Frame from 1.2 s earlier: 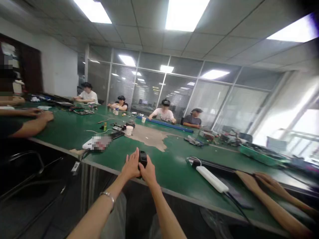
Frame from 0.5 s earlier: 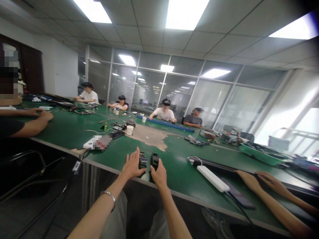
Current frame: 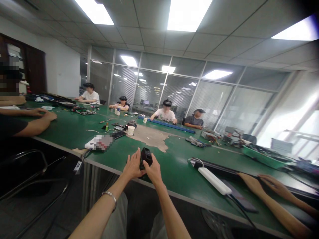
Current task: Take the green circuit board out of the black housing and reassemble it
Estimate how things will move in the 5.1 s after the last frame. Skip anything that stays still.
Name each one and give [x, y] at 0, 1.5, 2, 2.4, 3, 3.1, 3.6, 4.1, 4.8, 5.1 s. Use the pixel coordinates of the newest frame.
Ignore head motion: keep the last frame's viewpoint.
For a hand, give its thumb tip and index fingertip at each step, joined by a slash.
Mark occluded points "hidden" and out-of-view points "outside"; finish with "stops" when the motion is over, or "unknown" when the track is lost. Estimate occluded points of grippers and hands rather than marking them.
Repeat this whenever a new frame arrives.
black plastic housing: [146, 157] [156, 162] [146, 156] [144, 158] [145, 158] [147, 155] [160, 163] [158, 157] [146, 157] [146, 161]
left hand: [146, 169]/[139, 149] [147, 169]/[137, 148] [144, 167]/[137, 148] [140, 164]/[137, 148] [143, 167]/[138, 148] [146, 169]/[138, 148] [148, 170]/[137, 148] [146, 169]/[137, 148] [144, 166]/[137, 148] [141, 169]/[140, 150]
right hand: [146, 161]/[150, 153] [154, 167]/[159, 161] [146, 159]/[152, 152] [143, 162]/[148, 153] [144, 161]/[149, 154] [147, 158]/[153, 153] [158, 168]/[166, 163] [156, 161]/[163, 157] [144, 161]/[148, 155] [144, 165]/[150, 157]

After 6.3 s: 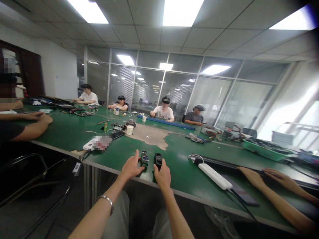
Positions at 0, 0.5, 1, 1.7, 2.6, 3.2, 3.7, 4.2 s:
black plastic housing: [158, 161] [147, 154] [144, 158] [158, 158] [144, 156] [146, 156] [158, 161] [151, 153]
right hand: [156, 165]/[164, 159] [147, 156]/[152, 151] [143, 162]/[149, 155] [157, 160]/[164, 156] [143, 160]/[148, 152] [146, 158]/[150, 152] [157, 163]/[164, 157] [151, 156]/[157, 151]

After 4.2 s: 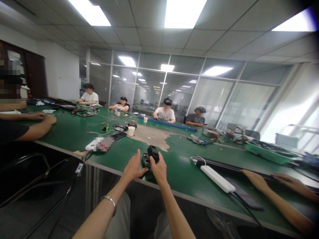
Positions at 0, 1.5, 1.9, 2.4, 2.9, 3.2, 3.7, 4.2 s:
black plastic housing: [153, 155] [160, 163] [159, 159] [146, 156] [146, 159] [154, 155] [155, 162] [154, 158]
right hand: [153, 157]/[159, 152] [159, 167]/[166, 161] [158, 161]/[165, 158] [145, 161]/[150, 152] [145, 162]/[150, 155] [153, 157]/[159, 152] [155, 165]/[160, 158] [154, 161]/[160, 155]

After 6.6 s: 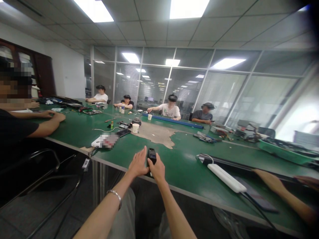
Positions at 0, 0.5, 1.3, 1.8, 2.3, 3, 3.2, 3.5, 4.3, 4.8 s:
black plastic housing: [152, 157] [164, 158] [155, 152] [152, 153] [151, 157] [166, 160] [165, 160] [157, 151] [151, 156] [164, 158]
right hand: [150, 159]/[156, 153] [163, 159]/[170, 154] [154, 153]/[159, 148] [151, 155]/[153, 151] [151, 160]/[155, 154] [165, 163]/[172, 158] [163, 162]/[171, 157] [156, 153]/[162, 148] [150, 159]/[155, 153] [163, 161]/[170, 156]

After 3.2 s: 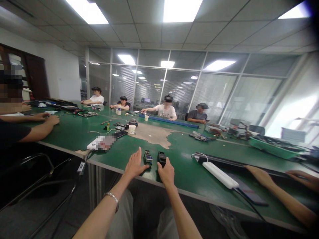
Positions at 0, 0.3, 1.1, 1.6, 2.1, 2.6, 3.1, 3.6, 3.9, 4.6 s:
black plastic housing: [161, 160] [153, 151] [148, 156] [161, 159] [161, 160] [149, 152] [148, 156] stops
right hand: [160, 162]/[167, 157] [152, 154]/[158, 149] [147, 160]/[151, 154] [160, 162]/[167, 156] [159, 162]/[167, 158] [149, 155]/[153, 149] [147, 161]/[150, 156] [148, 161]/[154, 153] stops

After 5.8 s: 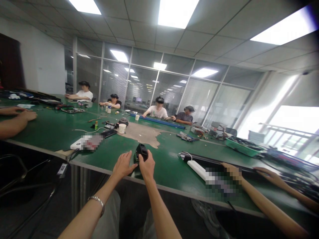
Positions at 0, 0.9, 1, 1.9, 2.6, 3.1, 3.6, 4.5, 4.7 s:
black plastic housing: [142, 153] [138, 155] [138, 155] [150, 156] [142, 152] [138, 153] [137, 156] [148, 159] [149, 159]
right hand: [142, 155]/[148, 149] [137, 158]/[140, 154] [136, 159]/[141, 156] [149, 158]/[155, 153] [142, 153]/[147, 148] [137, 156]/[140, 153] [136, 159]/[141, 153] [147, 163]/[154, 157] [148, 163]/[155, 158]

